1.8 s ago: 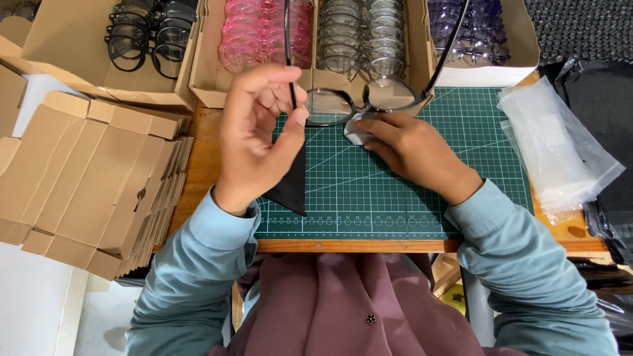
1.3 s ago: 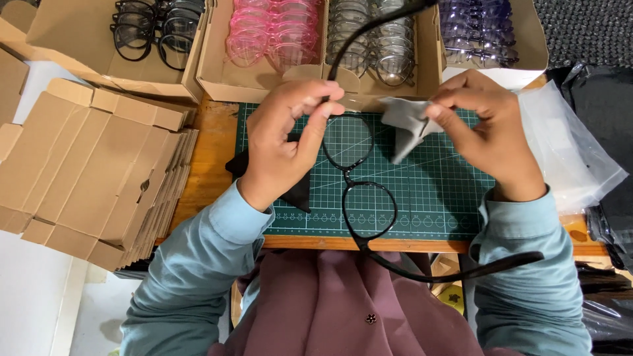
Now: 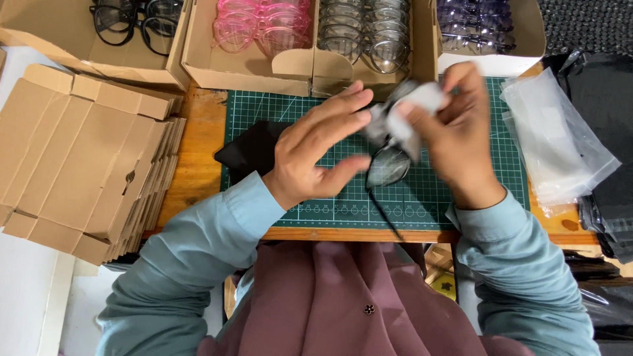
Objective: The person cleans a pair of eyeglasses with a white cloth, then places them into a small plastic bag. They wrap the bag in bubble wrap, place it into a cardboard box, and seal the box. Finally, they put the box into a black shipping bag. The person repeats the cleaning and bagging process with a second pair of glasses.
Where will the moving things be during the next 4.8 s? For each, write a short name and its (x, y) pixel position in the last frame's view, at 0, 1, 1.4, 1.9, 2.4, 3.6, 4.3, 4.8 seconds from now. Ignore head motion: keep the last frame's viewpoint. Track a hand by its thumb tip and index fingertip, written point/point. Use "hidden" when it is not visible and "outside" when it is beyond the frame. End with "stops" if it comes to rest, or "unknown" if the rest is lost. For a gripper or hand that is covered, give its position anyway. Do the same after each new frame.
black round eyeglasses: (394, 138) (419, 101) (414, 98) (410, 98) (406, 99) (405, 97) (411, 101) (405, 95)
white cleaning cloth: (408, 113) (457, 100) (443, 108) (435, 112) (435, 107) (434, 104) (432, 117) (426, 116)
left hand: (368, 165)/(370, 118) (366, 133)/(368, 128) (360, 132)/(365, 126) (344, 119)/(354, 115) (341, 111)/(351, 112) (338, 104)/(349, 108) (337, 105)/(349, 110) (328, 103)/(343, 109)
right hand: (404, 105)/(441, 92) (487, 67)/(558, 25) (465, 65)/(546, 10) (427, 81)/(533, 16) (423, 86)/(530, 17) (422, 89)/(523, 13) (466, 76)/(544, 19) (461, 76)/(551, 11)

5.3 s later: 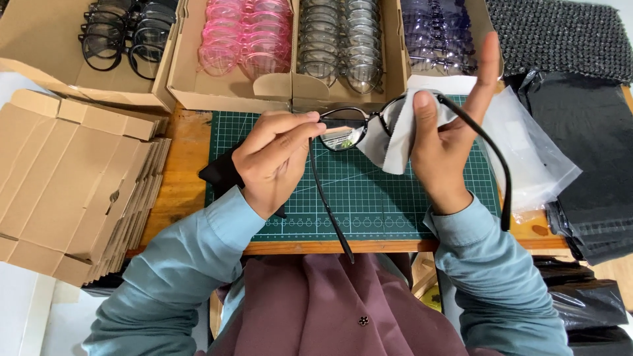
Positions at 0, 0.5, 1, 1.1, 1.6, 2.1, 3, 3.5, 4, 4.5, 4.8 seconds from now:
black round eyeglasses: (373, 116) (362, 111) (363, 112) (364, 113) (369, 113) (388, 118) (385, 101) (387, 107) (382, 102) (389, 106) (393, 109)
white cleaning cloth: (396, 133) (384, 138) (374, 142) (372, 145) (383, 131) (408, 135) (360, 139) (368, 137) stops
left hand: (306, 123)/(321, 125) (295, 114)/(309, 118) (299, 118)/(312, 120) (301, 119)/(313, 121) (309, 126)/(321, 126) (335, 147)/(338, 143) (336, 150)/(342, 144) (345, 155)/(351, 150) (341, 150)/(345, 147) (349, 159)/(354, 154) (344, 153)/(348, 151)
right hand: (421, 96)/(490, 42) (405, 105)/(472, 42) (382, 121)/(405, 56) (380, 124)/(401, 57) (384, 116)/(413, 61) (451, 94)/(483, 46) (362, 145)/(398, 66) (356, 134)/(414, 74) (374, 120)/(415, 68) (364, 125)/(411, 72) (361, 130)/(419, 61)

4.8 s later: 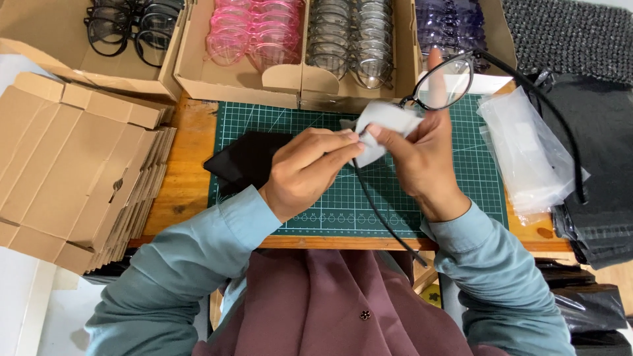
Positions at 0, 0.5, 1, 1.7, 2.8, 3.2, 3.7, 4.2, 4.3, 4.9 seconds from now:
black round eyeglasses: (408, 102) (399, 90) (400, 99) (403, 102) (366, 105) (382, 118) (380, 117) (378, 113) (380, 117) (368, 103)
white cleaning cloth: (382, 128) (389, 121) (385, 124) (390, 123) (453, 116) (449, 134) (450, 123) (476, 122) (456, 120) (461, 125)
left hand: (355, 146)/(359, 144) (355, 147)/(360, 145) (352, 145)/(356, 143) (350, 143)/(355, 142) (297, 104)/(309, 114) (318, 132)/(325, 133) (323, 137)/(330, 139) (320, 134)/(329, 138) (322, 136)/(330, 140) (313, 125)/(321, 126)
right hand: (372, 123)/(436, 53) (382, 111)/(441, 53) (373, 125)/(460, 57) (377, 117)/(473, 60) (455, 145)/(524, 58) (453, 132)/(496, 119) (464, 106)/(474, 98) (490, 105)/(497, 92) (463, 104)/(467, 92) (479, 110)/(486, 109)

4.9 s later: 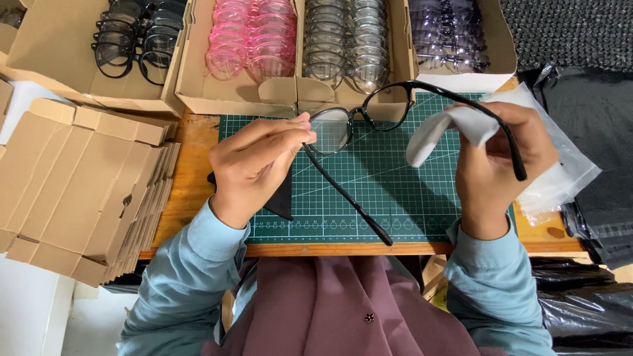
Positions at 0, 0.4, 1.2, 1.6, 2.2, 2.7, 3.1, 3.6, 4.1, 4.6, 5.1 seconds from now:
black round eyeglasses: (357, 112) (371, 116) (401, 127) (369, 115) (350, 114) (362, 131) (369, 142) (362, 125) (364, 122) (379, 145) (382, 136)
white cleaning cloth: (451, 129) (432, 133) (367, 174) (380, 189) (408, 202) (459, 167) (483, 127) (440, 127) (423, 121) (412, 142) (415, 134)
left hand: (304, 135)/(311, 137) (326, 147)/(329, 147) (355, 171)/(358, 181) (351, 172)/(348, 162) (349, 171)/(350, 170) (301, 146)/(275, 79) (295, 134)/(303, 95) (287, 127)/(289, 92) (289, 127)/(293, 97) (311, 147)/(308, 111) (315, 147)/(313, 111)
right hand: (467, 113)/(476, 111) (445, 129)/(453, 150) (349, 191)/(352, 183) (399, 185)/(393, 170) (422, 180)/(415, 176) (461, 149)/(440, 132) (483, 96)/(442, 95) (452, 108)/(433, 104) (447, 118)/(433, 120) (402, 149)/(417, 132) (399, 132)/(413, 129)

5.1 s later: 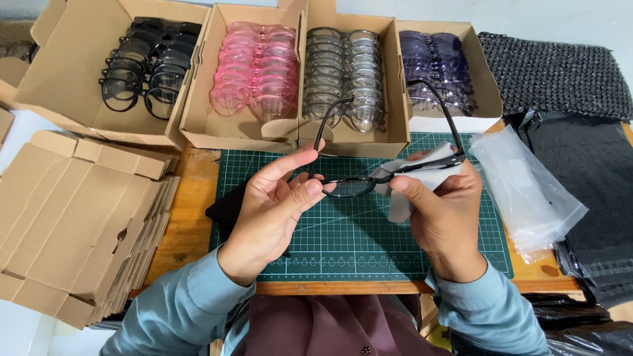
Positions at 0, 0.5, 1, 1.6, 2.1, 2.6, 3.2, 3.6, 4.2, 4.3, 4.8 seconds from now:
black round eyeglasses: (382, 179) (377, 177) (379, 180) (382, 183) (379, 182) (379, 181) (382, 185) (383, 183) (377, 178) (381, 174) (369, 138)
white cleaning cloth: (413, 178) (413, 177) (413, 179) (428, 175) (421, 178) (413, 188) (417, 182) (415, 188) (418, 183) (413, 189) (384, 178)
left hand: (316, 187)/(314, 152) (311, 185)/(312, 151) (312, 185)/(312, 150) (312, 188)/(315, 152) (310, 188)/(311, 151) (311, 190)/(313, 154) (315, 190)/(321, 154) (315, 189)/(319, 154) (307, 184)/(309, 150) (309, 184)/(313, 150) (304, 172)/(308, 144)
right hand: (398, 176)/(411, 172) (393, 177)/(410, 168) (396, 177)/(406, 169) (434, 170)/(421, 165) (420, 173)/(414, 166) (394, 179)/(408, 178) (412, 179)/(413, 171) (414, 176)/(414, 172) (420, 170)/(417, 170) (403, 175)/(414, 174) (443, 140)/(385, 126)

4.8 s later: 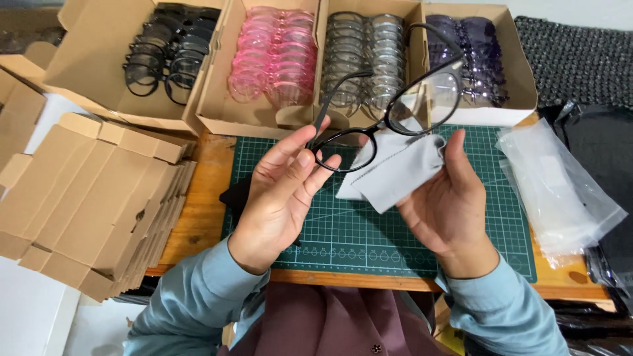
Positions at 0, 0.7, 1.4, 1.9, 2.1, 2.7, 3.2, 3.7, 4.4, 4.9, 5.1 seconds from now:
black round eyeglasses: (379, 127) (401, 143) (389, 140) (401, 145) (400, 139) (435, 170) (440, 164) (434, 167) (431, 169) (436, 173) (442, 171)
white cleaning cloth: (394, 170) (397, 190) (401, 185) (393, 174) (398, 176) (419, 176) (411, 170) (408, 176) (412, 181) (399, 177) (417, 176)
left hand: (309, 161)/(315, 131) (324, 170)/(330, 142) (311, 171)/(314, 138) (325, 172)/(330, 142) (321, 169)/(330, 140) (364, 196)/(365, 170) (367, 201)/(364, 170) (366, 202)/(361, 169) (356, 194)/(356, 164) (363, 200)/(358, 170) (366, 201)/(364, 169)
right hand: (459, 131)/(398, 115) (432, 180)/(412, 184) (405, 175)/(434, 144) (418, 146)/(409, 152) (438, 196)/(417, 198) (399, 181)/(450, 183) (403, 183)/(434, 132) (397, 189)/(427, 127) (384, 197)/(414, 125) (370, 199)/(417, 117) (401, 191)/(447, 110)

